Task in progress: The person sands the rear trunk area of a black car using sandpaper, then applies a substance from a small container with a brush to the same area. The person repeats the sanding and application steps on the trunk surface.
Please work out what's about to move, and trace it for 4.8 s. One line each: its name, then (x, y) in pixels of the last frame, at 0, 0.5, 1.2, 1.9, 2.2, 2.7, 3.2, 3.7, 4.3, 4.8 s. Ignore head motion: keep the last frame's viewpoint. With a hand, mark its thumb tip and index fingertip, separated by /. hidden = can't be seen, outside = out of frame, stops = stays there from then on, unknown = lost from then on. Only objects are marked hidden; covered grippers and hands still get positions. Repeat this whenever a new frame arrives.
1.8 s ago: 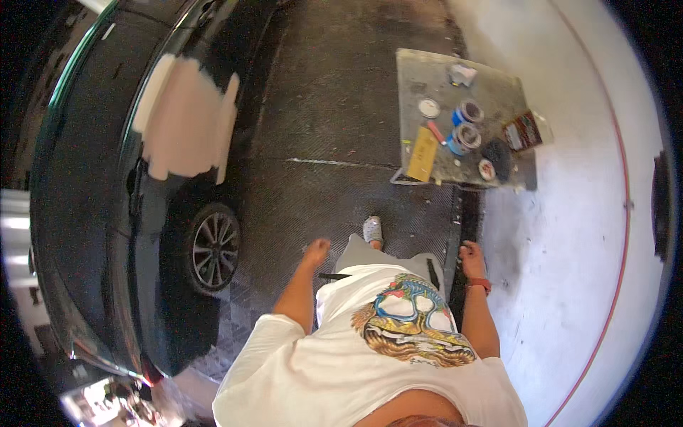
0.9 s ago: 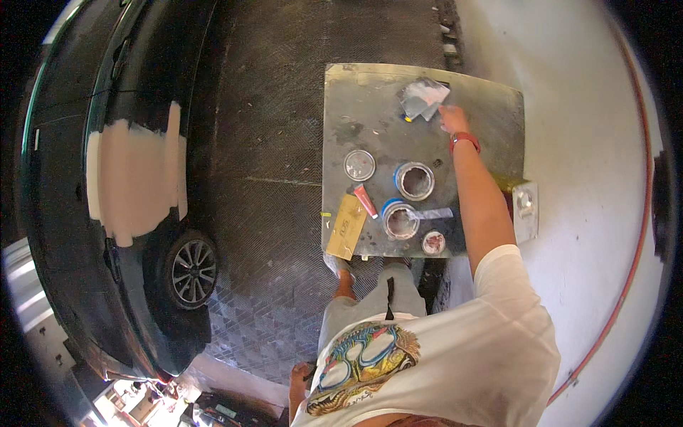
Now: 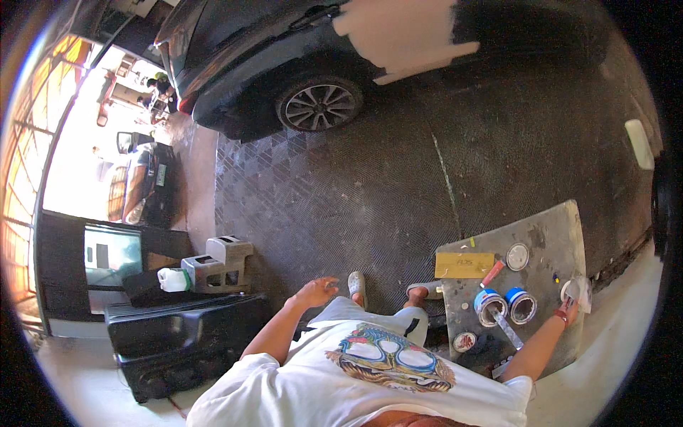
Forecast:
metal putty spreader with pink filler stains: (579, 291) (316, 234) (213, 238) (209, 271) (215, 255) (214, 280) (223, 284) (210, 243) (213, 250) (214, 251)
metal putty spreader with beige filler stains: (577, 296) (311, 267) (242, 234) (226, 241) (231, 232) (204, 250) (204, 255) (237, 235) (233, 238) (227, 234)
left hand: (333, 287)/(333, 277) (311, 254)/(319, 228) (215, 247)/(221, 236) (204, 258)/(225, 237) (221, 249)/(230, 241) (219, 266)/(230, 254) (225, 261)/(238, 247) (206, 254)/(223, 240) (220, 257)/(227, 245) (225, 260)/(234, 252)
right hand: (573, 295)/(570, 295) (342, 256)/(352, 242) (252, 236)/(263, 210) (232, 235)/(243, 215) (238, 227)/(251, 208) (219, 246)/(218, 224) (216, 248)/(217, 226) (244, 229)/(259, 217) (240, 227)/(250, 214) (232, 231)/(246, 213)

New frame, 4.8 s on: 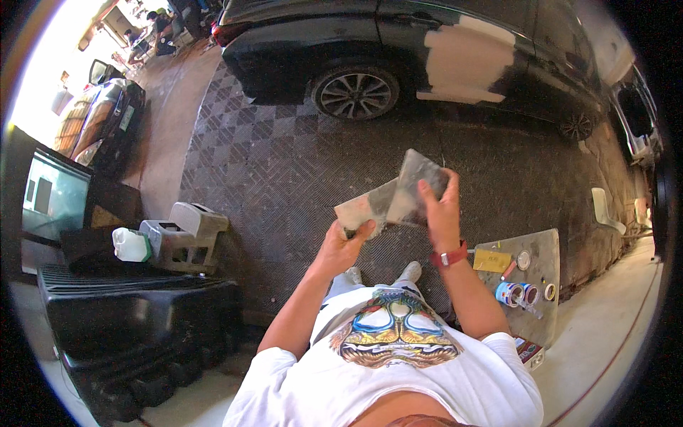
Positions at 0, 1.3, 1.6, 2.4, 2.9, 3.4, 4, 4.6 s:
metal putty spreader with pink filler stains: (368, 209) (367, 214) (378, 222) (367, 204) (372, 209) (366, 223) (369, 224) (369, 205)
metal putty spreader with beige filler stains: (416, 189) (401, 199) (400, 206) (430, 177) (425, 187) (394, 207) (397, 210) (410, 220)
left hand: (376, 223)/(373, 216) (393, 226)/(390, 212) (389, 234)/(392, 230) (369, 218)/(371, 211) (381, 223)/(377, 212) (393, 243)/(392, 229) (390, 238)/(389, 230) (368, 221)/(359, 193)
right hand: (412, 189)/(426, 174) (405, 195)/(420, 177) (403, 203)/(413, 185) (433, 177)/(436, 168) (422, 184)/(433, 174) (394, 209)/(405, 186) (398, 207)/(411, 190) (415, 211)/(399, 203)

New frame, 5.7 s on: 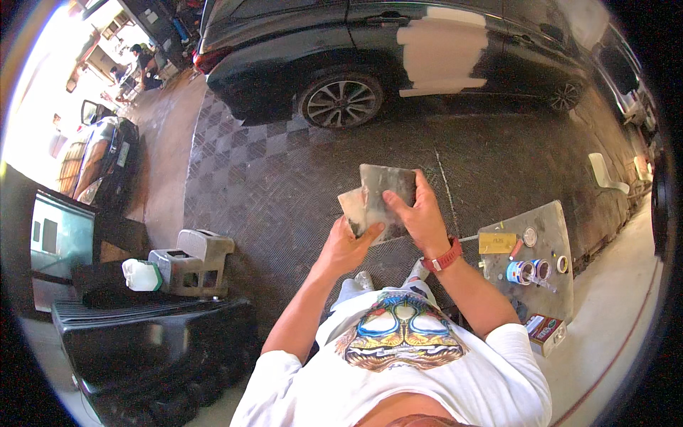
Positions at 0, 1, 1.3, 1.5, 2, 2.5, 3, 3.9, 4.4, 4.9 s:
metal putty spreader with pink filler stains: (360, 211) (395, 233) (432, 277) (449, 285) (467, 249) (482, 229) (484, 247) (495, 214) (505, 250) (513, 247)
metal putty spreader with beige filler stains: (387, 199) (449, 257) (452, 276) (466, 314) (490, 289) (511, 276) (511, 248) (494, 246) (493, 243) (479, 253)
left hand: (382, 226)/(377, 216) (393, 243)/(390, 240) (424, 287)/(424, 275) (446, 285)/(445, 273) (469, 240)/(459, 233) (477, 230)/(474, 216) (484, 257)/(481, 253) (484, 235)/(483, 217) (495, 265)/(497, 229) (487, 276)/(496, 246)
right hand: (389, 192)/(399, 178) (439, 274)/(446, 258) (448, 301)/(451, 284) (473, 310)/(476, 300) (489, 293)/(483, 295) (517, 274)/(528, 262) (508, 254)/(512, 245) (514, 255)/(506, 248) (518, 245)/(520, 241) (518, 245)/(529, 231)

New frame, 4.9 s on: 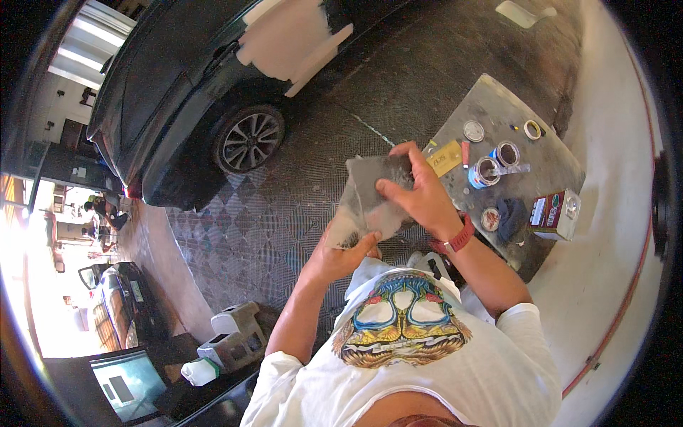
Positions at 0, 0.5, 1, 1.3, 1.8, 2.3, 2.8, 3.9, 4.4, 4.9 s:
metal putty spreader with pink filler stains: (379, 192) (390, 177) (403, 204) (411, 212) (370, 210) (374, 223) (376, 196) (351, 238) (294, 298) (230, 295)
metal putty spreader with beige filler stains: (347, 222) (352, 216) (341, 203) (339, 209) (335, 212) (367, 241) (326, 212) (338, 251) (271, 284) (237, 315)
left hand: (376, 237)/(366, 201) (377, 239)/(368, 210) (348, 222)/(337, 201) (341, 225)/(337, 209) (355, 229)/(355, 224) (380, 236)/(379, 237) (326, 223)/(327, 211) (353, 260)/(353, 253) (269, 296)/(267, 274) (231, 315)/(235, 307)
right hand: (381, 188)/(392, 161) (385, 177)/(394, 151) (403, 183)/(398, 172) (403, 189)/(390, 182) (380, 193)/(392, 168) (371, 206)/(380, 179) (384, 188)/(372, 189) (341, 234)/(348, 212) (280, 279)/(280, 272) (226, 296)/(225, 281)

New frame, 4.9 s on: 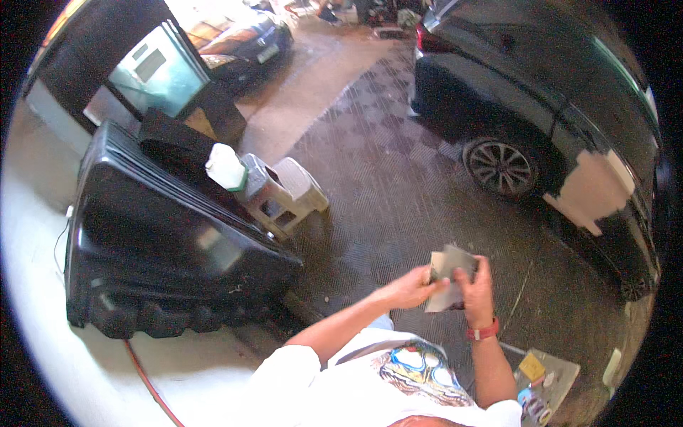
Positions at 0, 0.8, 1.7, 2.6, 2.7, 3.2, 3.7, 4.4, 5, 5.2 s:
metal putty spreader with pink filler stains: (460, 267) (450, 230) (422, 259) (456, 214) (450, 220) (455, 226) (441, 160) (375, 86) (343, 57) (331, 49)
metal putty spreader with beige filler stains: (441, 286) (401, 247) (395, 241) (442, 221) (437, 226) (447, 219) (434, 161) (347, 89) (330, 61) (328, 50)
left hand: (443, 281)/(446, 278) (394, 240)/(396, 241) (378, 229)/(379, 227) (358, 250)/(356, 239) (361, 252)/(359, 248) (372, 218)/(373, 214) (402, 171)/(397, 168) (345, 90)/(344, 91) (328, 58)/(335, 67) (325, 50)/(329, 55)
right hand: (462, 266)/(474, 256) (451, 224)/(453, 215) (426, 250)/(426, 256) (455, 226)/(453, 233) (452, 230)/(451, 237) (463, 224)/(461, 226) (449, 162)/(444, 166) (377, 79)/(380, 80) (344, 53)/(346, 57) (334, 43)/(333, 49)

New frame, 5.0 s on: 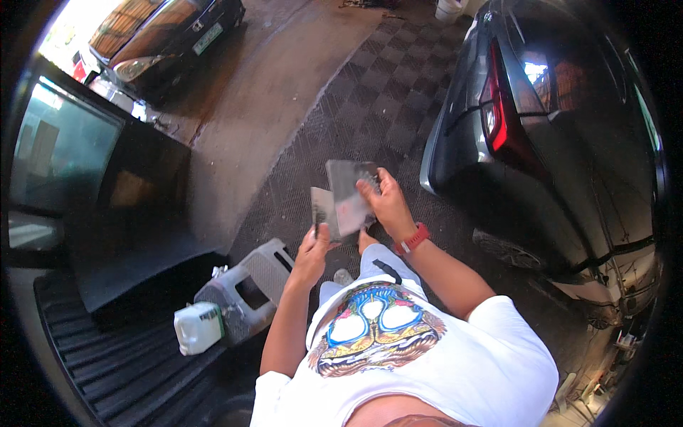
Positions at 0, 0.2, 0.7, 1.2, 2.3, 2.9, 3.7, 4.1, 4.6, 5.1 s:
metal putty spreader with pink filler stains: (351, 194) (323, 178) (386, 77) (347, 55) (364, 22) outside (474, 22) (480, 20) stops
metal putty spreader with beige filler stains: (323, 212) (312, 157) (345, 85) (330, 45) outside outside outside outside outside outside
left hand: (323, 224)/(333, 217) (308, 175)/(315, 165) (343, 92)/(340, 87) (338, 50)/(333, 49) (330, 3)/(331, 5) outside outside outside outside outside
right hand: (353, 192)/(355, 185) (331, 165)/(326, 162) (389, 71)/(388, 79) (358, 43)/(352, 46) (366, 25)/(366, 24) outside (472, 20)/(484, 23) (478, 19)/(487, 21) (479, 20)/(484, 23) (478, 23)/(482, 25)

